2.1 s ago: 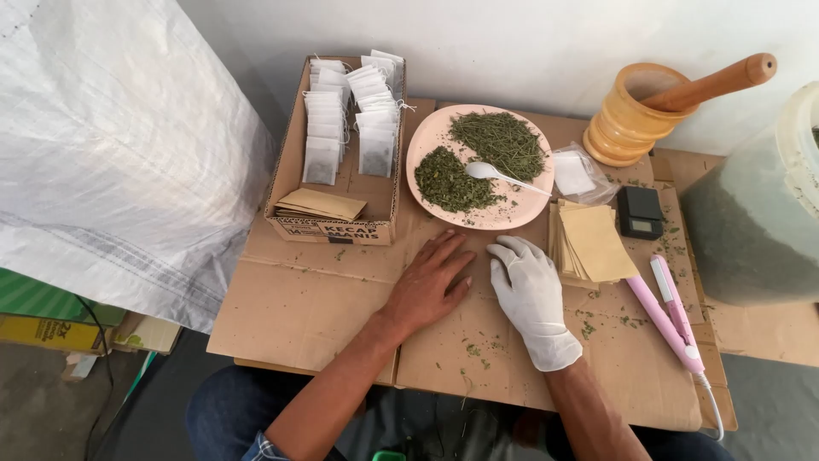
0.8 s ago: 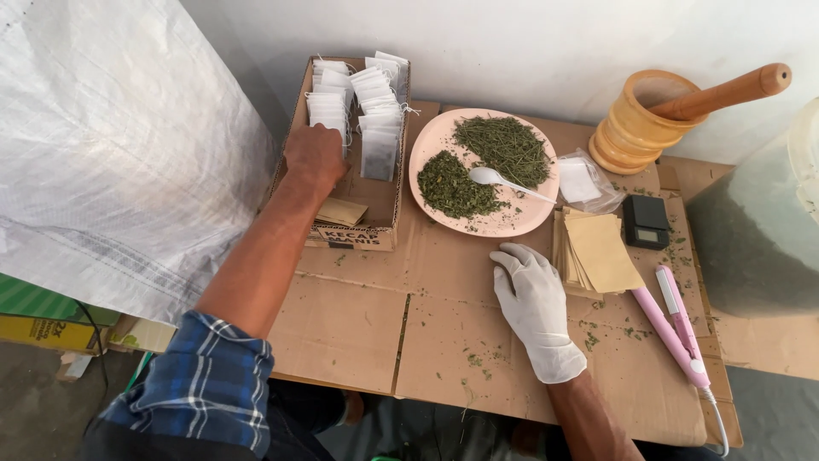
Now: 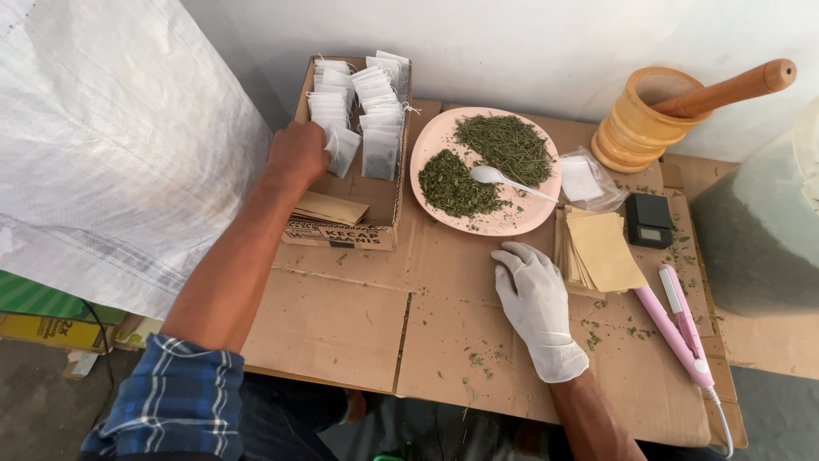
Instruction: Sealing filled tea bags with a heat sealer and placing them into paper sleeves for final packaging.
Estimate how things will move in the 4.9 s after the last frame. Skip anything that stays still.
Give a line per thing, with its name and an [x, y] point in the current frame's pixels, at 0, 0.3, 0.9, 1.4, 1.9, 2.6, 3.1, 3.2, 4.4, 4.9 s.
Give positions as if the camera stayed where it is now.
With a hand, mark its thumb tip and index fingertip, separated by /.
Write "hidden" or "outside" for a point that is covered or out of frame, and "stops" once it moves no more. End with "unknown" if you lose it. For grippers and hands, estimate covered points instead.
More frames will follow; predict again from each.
white filled tea bag: [342, 151] [349, 131] [451, 230] [465, 244] [457, 250] [448, 247] [446, 231] [442, 233] [515, 253] [503, 263]
left hand: [324, 152]/[318, 155] [336, 134]/[331, 136] [437, 239]/[444, 226] [456, 241]/[453, 233] [446, 233]/[457, 228] [441, 234]/[457, 218] [456, 261]/[438, 170] [452, 255]/[452, 185] [445, 244]/[449, 274] [496, 309]/[495, 239]
right hand: [500, 268]/[496, 255] [501, 267]/[497, 254] [497, 234]/[483, 212] [489, 232]/[491, 224] [490, 226]/[481, 218] [471, 241]/[467, 229] [481, 230]/[470, 223] [480, 228]/[466, 226] [543, 247]/[534, 184] [537, 244]/[530, 174]

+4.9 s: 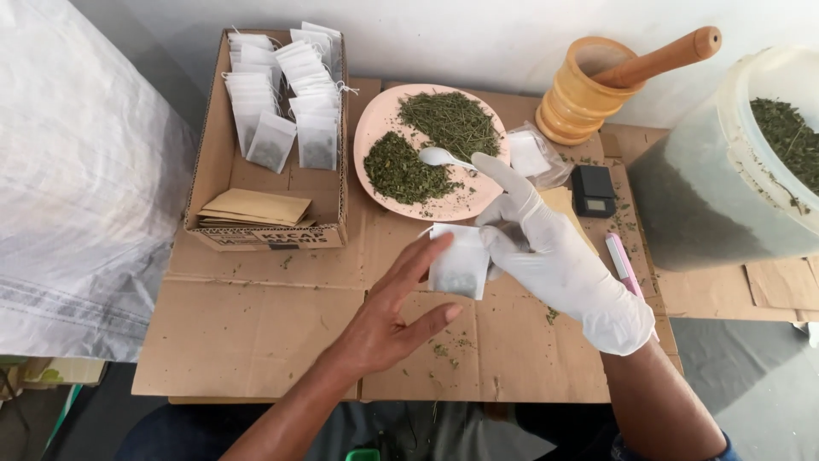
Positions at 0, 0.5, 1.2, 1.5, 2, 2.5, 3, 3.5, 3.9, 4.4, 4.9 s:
white filled tea bag: [458, 261] [426, 252] [413, 237] [399, 233] [429, 252] [444, 269] [452, 288] [454, 291] [451, 290] [449, 290] [423, 266]
pink heat sealer: [626, 275] [626, 280] [627, 284] [657, 284] [595, 268] [504, 271] [491, 281] [488, 278] [484, 278] [479, 278] [451, 256]
left hand: [454, 311]/[447, 236] [429, 275]/[391, 193] [413, 260]/[369, 192] [401, 253]/[351, 185] [430, 270]/[388, 197] [445, 288]/[421, 215] [454, 301]/[443, 231] [454, 301]/[441, 230] [452, 302]/[432, 223] [451, 299]/[429, 221] [425, 271]/[403, 199]
right hand: [491, 235]/[478, 161] [541, 233]/[537, 163] [601, 291]/[632, 292] [637, 292]/[654, 297] [594, 290]/[580, 236] [508, 297]/[495, 247] [497, 301]/[486, 261] [492, 295]/[482, 259] [492, 295]/[481, 260] [487, 295]/[480, 260] [452, 268]/[451, 240]

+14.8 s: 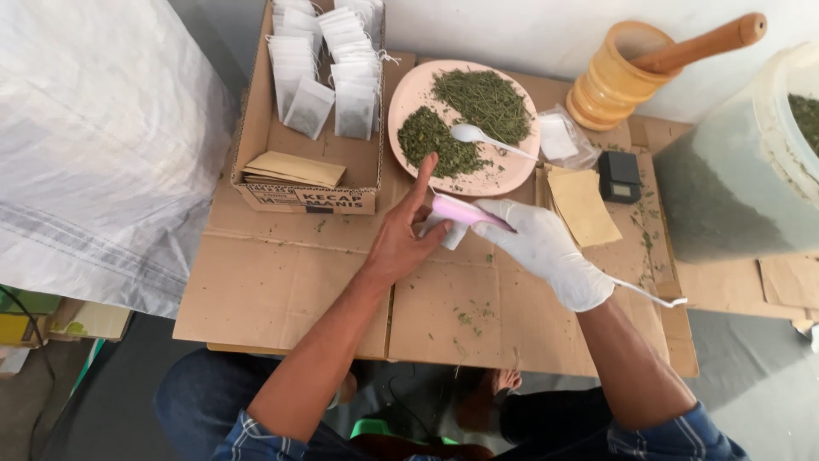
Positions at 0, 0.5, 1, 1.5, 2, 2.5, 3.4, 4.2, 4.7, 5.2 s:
white filled tea bag: [445, 227] [451, 225] [454, 209] [450, 205] [452, 210] [452, 209] [486, 223] [507, 247] [507, 246] [580, 187]
pink heat sealer: [473, 214] [480, 214] [561, 262] [554, 280] [551, 287] stops
brown paper sleeve: [585, 206] [585, 206] [585, 206] [585, 206] [585, 206] [585, 206] [581, 249] [498, 259] [496, 264] [485, 248]
left hand: [447, 222]/[427, 155] [450, 225]/[432, 156] [447, 215]/[424, 149] [445, 214]/[418, 152] [447, 218]/[422, 157] [445, 221]/[422, 158] [476, 231]/[460, 151] [495, 253]/[489, 171] [502, 260]/[503, 179] [485, 246]/[469, 158]
right hand: [476, 226]/[479, 200] [473, 226]/[476, 199] [545, 280]/[549, 242] [534, 303]/[548, 263] [602, 276]/[608, 272] [637, 218]/[651, 219] [620, 210]/[602, 190] [548, 203]/[540, 198] [522, 234]/[514, 225] [600, 193]/[581, 178]

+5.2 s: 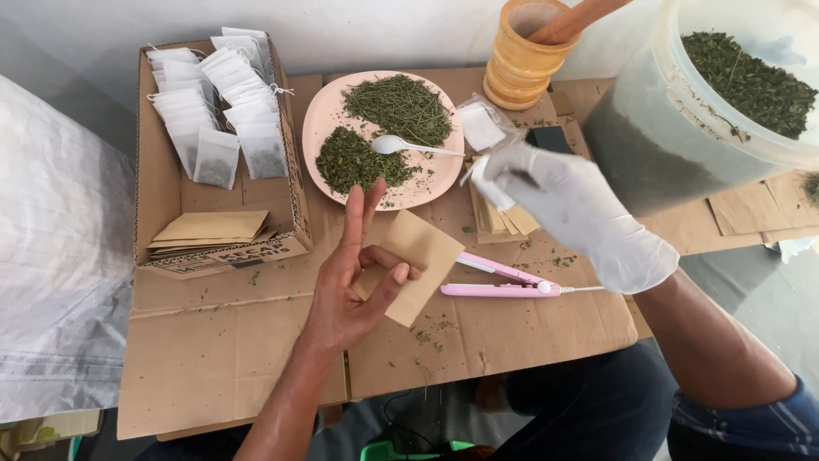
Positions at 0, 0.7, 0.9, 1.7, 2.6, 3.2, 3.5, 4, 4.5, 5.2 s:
white filled tea bag: [490, 183] hidden hidden [452, 268] hidden hidden [435, 211] [452, 229] [446, 221] [439, 205]
brown paper sleeve: [409, 268] [422, 269] [429, 247] [425, 257] [428, 268] [436, 265] [412, 251] [412, 251] [421, 255] [417, 248]
left hand: [401, 271]/[357, 188] [427, 280]/[419, 219] [450, 287]/[442, 229] [438, 285]/[428, 250] [426, 297]/[433, 227] [446, 290]/[446, 222] [433, 273]/[410, 209] [437, 275]/[413, 207] [442, 282]/[418, 206] [446, 271]/[401, 195]
right hand: [511, 185]/[488, 175] [459, 256]/[449, 257] [449, 247]/[448, 248] [445, 243]/[447, 262] [460, 267]/[462, 261] [441, 264]/[433, 248] [437, 228]/[438, 216] [473, 234]/[475, 217] [456, 230]/[459, 212] [429, 228]/[456, 128]

